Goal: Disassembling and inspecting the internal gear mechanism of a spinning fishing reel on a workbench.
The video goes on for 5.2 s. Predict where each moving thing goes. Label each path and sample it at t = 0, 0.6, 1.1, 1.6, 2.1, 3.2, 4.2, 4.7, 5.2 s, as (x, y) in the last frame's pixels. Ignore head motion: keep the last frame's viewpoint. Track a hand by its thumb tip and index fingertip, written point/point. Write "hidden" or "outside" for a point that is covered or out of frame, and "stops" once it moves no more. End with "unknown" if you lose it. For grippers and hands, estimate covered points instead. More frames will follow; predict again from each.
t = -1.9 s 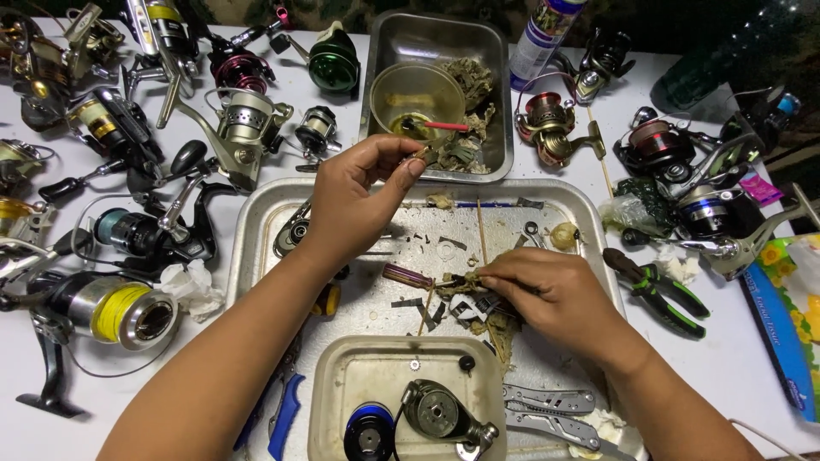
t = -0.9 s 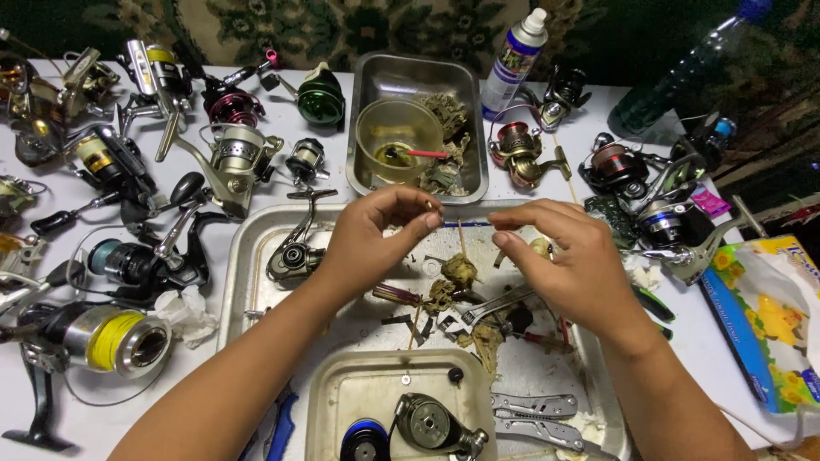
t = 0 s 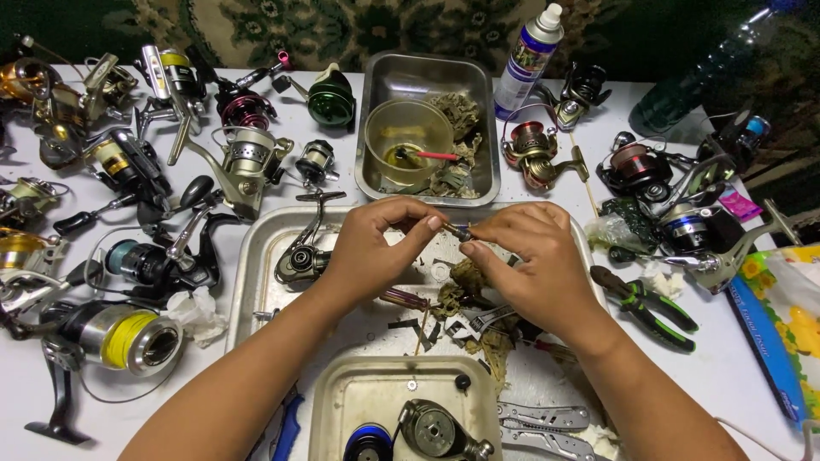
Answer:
thin red-handled paintbrush: (576, 329) (576, 329) (576, 329) (576, 329) (576, 329) (599, 238) (593, 245) stops
left hand: (439, 220)/(445, 217) (385, 167)/(395, 153) (437, 232)/(441, 214) (443, 243)/(450, 234) (443, 241)/(441, 232) (446, 244)/(442, 234) (447, 243)/(444, 235) (444, 242)/(442, 231) (444, 242)/(440, 230)
right hand: (469, 245)/(465, 234) (470, 235)/(470, 225) (466, 239)/(469, 224) (481, 245)/(480, 224) (579, 301)/(568, 280) (580, 245)/(582, 239) (570, 251)/(570, 243) stops

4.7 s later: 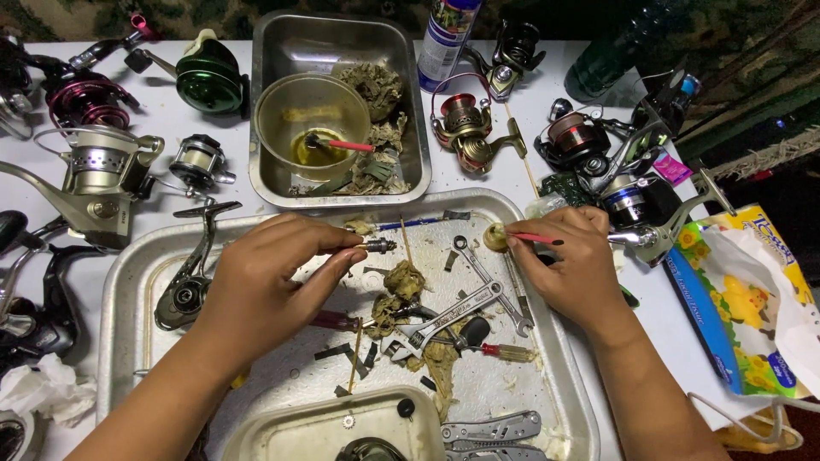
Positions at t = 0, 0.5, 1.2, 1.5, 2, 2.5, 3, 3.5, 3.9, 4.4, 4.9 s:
small metal pinion gear shaft: (378, 245) (377, 243) (376, 249) (387, 258) (390, 262) (401, 271) (400, 271) (403, 273) (402, 273) (401, 274) (397, 269)
thin red-handled paintbrush: (528, 237) (533, 236) (555, 222) (590, 213) (526, 240) (522, 264) (506, 266) (486, 303) (495, 320) stops
left hand: (362, 261)/(357, 249) (361, 261)/(354, 247) (363, 260)/(360, 250) (371, 268)/(371, 258) (372, 273)/(373, 260) (382, 281)/(383, 269) (364, 277)/(382, 266) (372, 274)/(385, 269) (372, 274)/(384, 267) (382, 283)/(383, 268) (380, 277)/(382, 263)
right hand: (510, 240)/(507, 232) (515, 241)/(511, 235) (531, 227)/(530, 225) (565, 218)/(562, 206) (490, 252)/(484, 240) (486, 271)/(484, 254) (471, 272)/(468, 259) (448, 298)/(446, 289) (455, 311)/(453, 304) (455, 311)/(454, 302) (450, 310)/(447, 303)

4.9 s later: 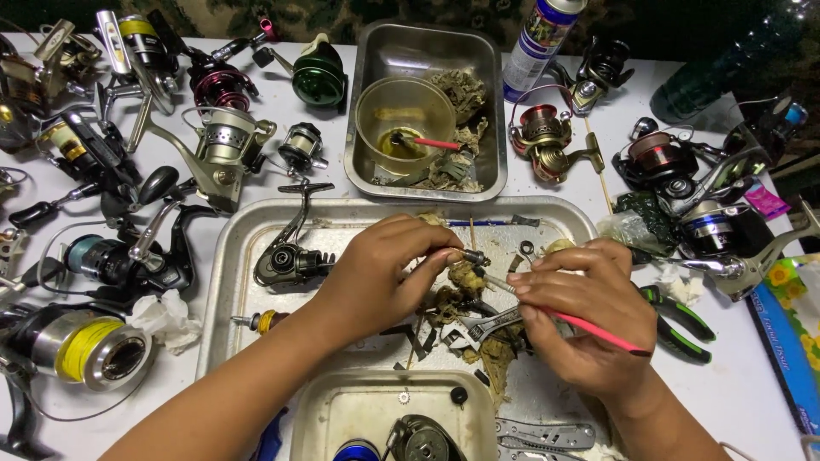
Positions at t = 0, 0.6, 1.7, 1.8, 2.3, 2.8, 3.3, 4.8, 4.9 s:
thin red-handled paintbrush: (566, 316) (574, 310) (628, 249) (637, 231) (590, 241) (596, 237) (621, 289) (559, 300) (558, 305)
left hand: (457, 263)/(460, 250) (454, 262)/(457, 254) (456, 259)/(450, 256) (456, 259)/(450, 254) (453, 259)/(450, 253) (449, 252)/(443, 253) (454, 257)/(449, 258) (471, 280)/(458, 275) (470, 279)/(459, 274)
right hand: (522, 303)/(521, 295) (528, 298)/(529, 289) (587, 245)/(585, 242) (606, 232)/(602, 232) (575, 247)/(567, 241) (577, 245)/(570, 239) (568, 281)/(561, 271) (516, 291)/(520, 283) (514, 296)/(518, 290)

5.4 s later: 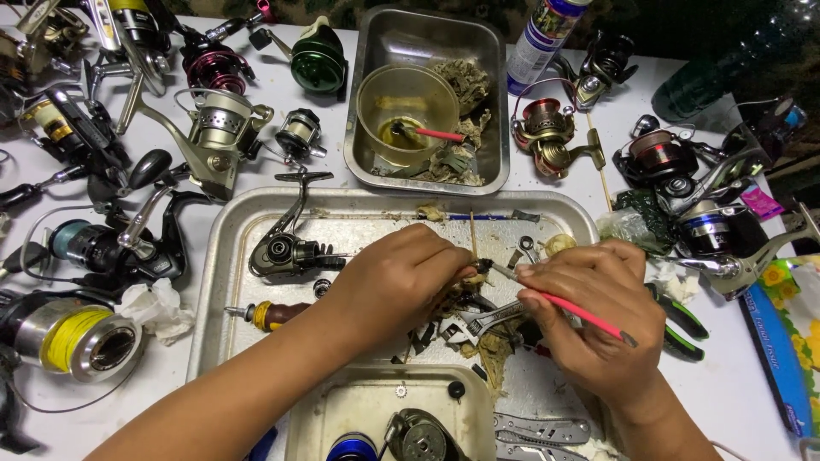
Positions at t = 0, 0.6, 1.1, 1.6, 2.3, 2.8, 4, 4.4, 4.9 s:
small metal pinion gear shaft: (482, 265) (479, 263) (477, 260) (483, 268) (475, 266) (481, 265) (468, 253) stops
thin red-handled paintbrush: (562, 303) (565, 303) (555, 307) (583, 302) (571, 319) (577, 309) (626, 298) (620, 291) (626, 279)
left hand: (462, 270)/(464, 263) (457, 271)/(473, 255) (458, 273)/(470, 257) (463, 278)/(476, 262) (465, 269)/(467, 258) (465, 266)/(462, 258) (454, 242)/(456, 245) (461, 253)/(463, 251) (454, 257)/(460, 243)
right hand: (521, 290)/(522, 285) (520, 293)/(521, 280) (515, 304)/(514, 292) (518, 299)/(521, 288) (507, 313)/(508, 298) (511, 303)/(512, 290) (550, 289)/(548, 272) (545, 284)/(538, 269) (547, 277)/(546, 266)

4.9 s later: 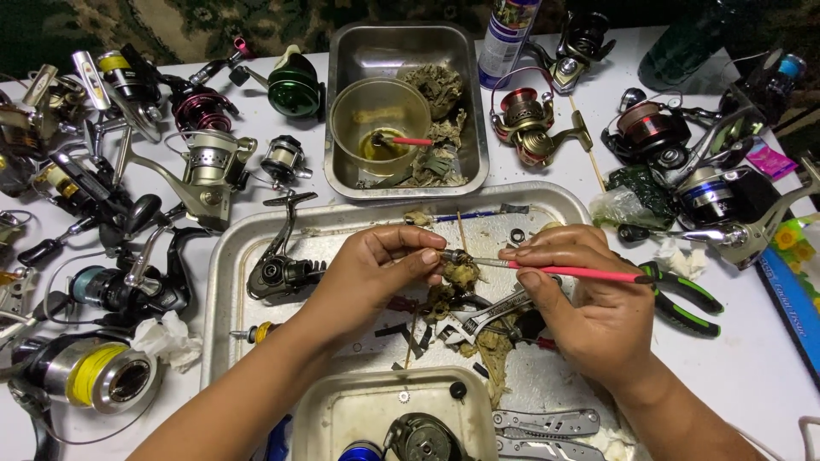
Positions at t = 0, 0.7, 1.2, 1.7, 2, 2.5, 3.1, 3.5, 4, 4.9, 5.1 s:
small metal pinion gear shaft: (452, 256) (424, 220) (410, 204) (409, 220) (400, 232) (373, 229) (434, 238) (478, 247) (544, 231) hidden hidden
thin red-handled paintbrush: (560, 270) (630, 249) (606, 286) (560, 348) stops
crumpled grease-stained tissue wad: (460, 273) (460, 273) (460, 273) (460, 273) (460, 273) (460, 273) (460, 273) (460, 273) (456, 277) (445, 226) (417, 282)
left hand: (434, 261)/(441, 246) (407, 224)/(410, 213) (391, 209)/(395, 202) (397, 222)/(402, 213) (391, 237)/(391, 176) (366, 233)/(368, 166) (302, 301)/(292, 248) (411, 299)/(426, 256) (459, 263)/(463, 266) (409, 238)/(403, 144) (408, 252)/(394, 143)
right hand: (521, 272)/(520, 260) (596, 249)/(593, 232) (586, 287)/(580, 263) (588, 266)/(572, 256) (428, 261)/(423, 216) (379, 239)/(365, 196) (436, 246)/(433, 230) (487, 250)/(486, 233) (554, 235)/(556, 221) (454, 252)/(442, 227) (433, 271)/(424, 258)

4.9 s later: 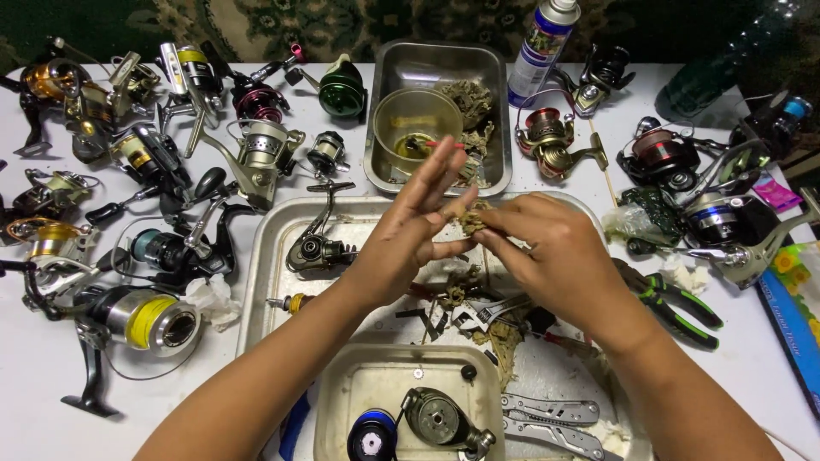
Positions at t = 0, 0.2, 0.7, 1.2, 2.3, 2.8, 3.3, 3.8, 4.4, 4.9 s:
crumpled grease-stained tissue wad: (473, 218) (443, 266) (484, 195) (470, 262) (439, 218) (512, 189) (489, 195) (468, 228) (462, 202) (496, 187)
left hand: (445, 220)/(447, 139) (451, 222)/(443, 135) (433, 238)/(418, 135) (461, 284)/(456, 174) (434, 263)/(483, 176) (455, 279)/(495, 199) (483, 309)/(496, 193) (487, 324)/(471, 239) (492, 321)/(483, 260) (491, 331)/(515, 261)
right hand: (480, 240)/(472, 216) (459, 256)/(453, 243) (495, 216)/(490, 196) (467, 238)/(454, 229) (465, 243)/(461, 240) (518, 204)/(519, 197) (486, 218)/(487, 205) (466, 244)/(460, 230) (469, 229)/(459, 208) (511, 197)/(498, 188)

